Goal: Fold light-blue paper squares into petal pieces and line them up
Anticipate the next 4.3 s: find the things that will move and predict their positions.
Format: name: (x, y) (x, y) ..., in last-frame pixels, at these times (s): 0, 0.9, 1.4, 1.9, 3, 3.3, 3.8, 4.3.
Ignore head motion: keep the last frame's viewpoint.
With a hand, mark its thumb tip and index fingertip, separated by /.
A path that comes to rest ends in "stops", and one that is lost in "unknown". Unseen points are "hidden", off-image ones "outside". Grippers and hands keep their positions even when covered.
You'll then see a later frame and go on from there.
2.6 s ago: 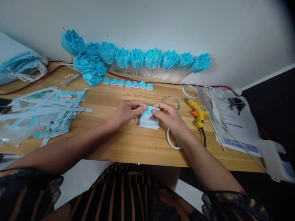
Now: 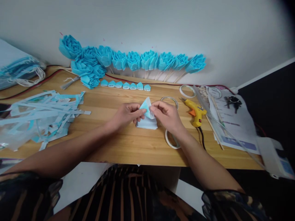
light-blue folded paper petal: (147, 108) (144, 104) (145, 105) (145, 106) (148, 114) (147, 115) (146, 114) (145, 113)
left hand: (148, 111)/(143, 117) (148, 110)/(141, 115) (148, 111)/(141, 116) (147, 111)/(142, 116) (149, 118)/(142, 123) (148, 118)/(142, 123) (150, 116)/(143, 120) (151, 114)/(143, 118)
right hand: (151, 108)/(151, 111) (148, 112)/(147, 112) (147, 111)/(147, 100) (146, 113)/(145, 99) (146, 113)/(147, 112) (146, 112)/(147, 111) (152, 111)/(143, 112) (153, 110)/(142, 111)

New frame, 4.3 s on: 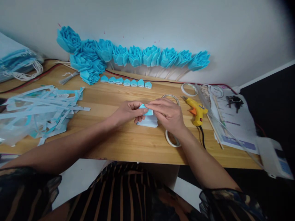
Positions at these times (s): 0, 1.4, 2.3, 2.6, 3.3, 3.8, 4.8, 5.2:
light-blue folded paper petal: (146, 110) (146, 107) (147, 109) (146, 108) (147, 108) (148, 105) (143, 106) (142, 104)
left hand: (152, 111)/(144, 116) (149, 108)/(142, 114) (150, 107)/(144, 112) (150, 110)/(143, 113) (150, 107)/(143, 114) (147, 110)/(143, 114) (146, 107)/(141, 110) (144, 105)/(139, 107)
right hand: (154, 108)/(143, 108) (152, 105)/(150, 109) (149, 108)/(152, 111) (148, 107)/(151, 111) (149, 107)/(152, 110) (152, 103)/(154, 107) (185, 81)/(175, 89) (175, 102)/(174, 105)

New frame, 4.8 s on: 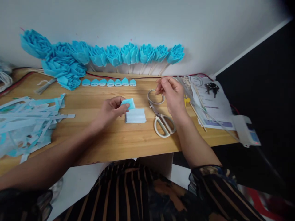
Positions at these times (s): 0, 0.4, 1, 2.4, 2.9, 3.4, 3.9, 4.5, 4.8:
light-blue folded paper petal: (128, 104) (126, 102) (128, 103) (133, 111) stops
left hand: (131, 105)/(126, 109) (129, 103)/(125, 106) (129, 104)/(126, 108) (136, 112)/(130, 116) stops
right hand: (161, 76)/(156, 84) (158, 96)/(157, 99) (156, 107)/(154, 108) (139, 107)/(134, 108) (139, 108)/(132, 109) (138, 108)/(132, 109) (138, 108)/(134, 109) (138, 109)/(132, 109) (140, 107)/(135, 108)

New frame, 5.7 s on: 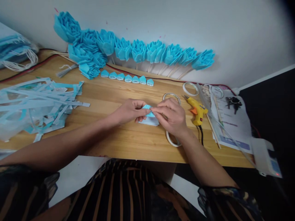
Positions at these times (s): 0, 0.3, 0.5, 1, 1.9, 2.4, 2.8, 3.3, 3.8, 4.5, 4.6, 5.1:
light-blue folded paper petal: (148, 110) (148, 109) (149, 112) (150, 112) (153, 105) (152, 106) (153, 112) (151, 104) (151, 105) (153, 107) stops
white-handled scissors: (171, 133) (171, 133) (171, 133) (171, 133) (171, 133) (171, 133) (171, 133) (171, 133) (171, 133) (180, 128) (170, 128) (170, 128)
right hand: (155, 111)/(149, 111) (160, 111)/(149, 108) (157, 108)/(153, 98) (150, 114)/(147, 102) (153, 110)/(152, 100) (156, 107)/(153, 99) (155, 107)/(153, 100) (171, 111)/(169, 109) (166, 112)/(165, 113) (176, 105)/(174, 106) (174, 104)/(173, 106) (165, 106)/(160, 107)

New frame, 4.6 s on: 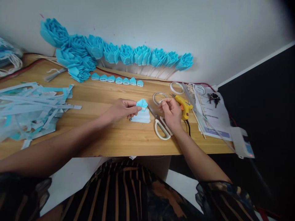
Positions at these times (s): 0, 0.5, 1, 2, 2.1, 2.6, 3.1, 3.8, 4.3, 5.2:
left hand: (143, 109)/(135, 115) (142, 110)/(136, 115) (143, 111)/(136, 116) (142, 108)/(137, 114) (141, 107)/(136, 113) (142, 107)/(140, 109) (143, 111)/(137, 113) (143, 111)/(136, 114) (142, 109)/(139, 110) (142, 107)/(137, 109)
right hand: (162, 102)/(161, 103) (153, 104)/(149, 105) (150, 107)/(145, 106) (147, 108)/(142, 108) (146, 110)/(141, 108) (147, 105)/(145, 95) (144, 109)/(142, 97) (148, 105)/(145, 97) (146, 106)/(144, 97) (146, 106)/(144, 97)

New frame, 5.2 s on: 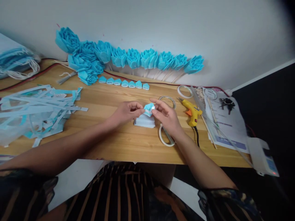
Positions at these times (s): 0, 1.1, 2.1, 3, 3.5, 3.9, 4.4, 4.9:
light-blue folded paper petal: (149, 109) (148, 110) (148, 109) (125, 92) stops
left hand: (146, 111)/(142, 114) (144, 108)/(141, 113) (144, 110)/(141, 112) (122, 90)/(123, 93) (125, 95)/(127, 97) (126, 97)/(126, 98) stops
right hand: (151, 111)/(148, 101) (155, 107)/(152, 101) (151, 112)/(150, 104) (159, 104)/(157, 100) (192, 93)/(188, 89) (167, 112)/(161, 107) (171, 110)/(164, 106) (168, 111)/(161, 108)

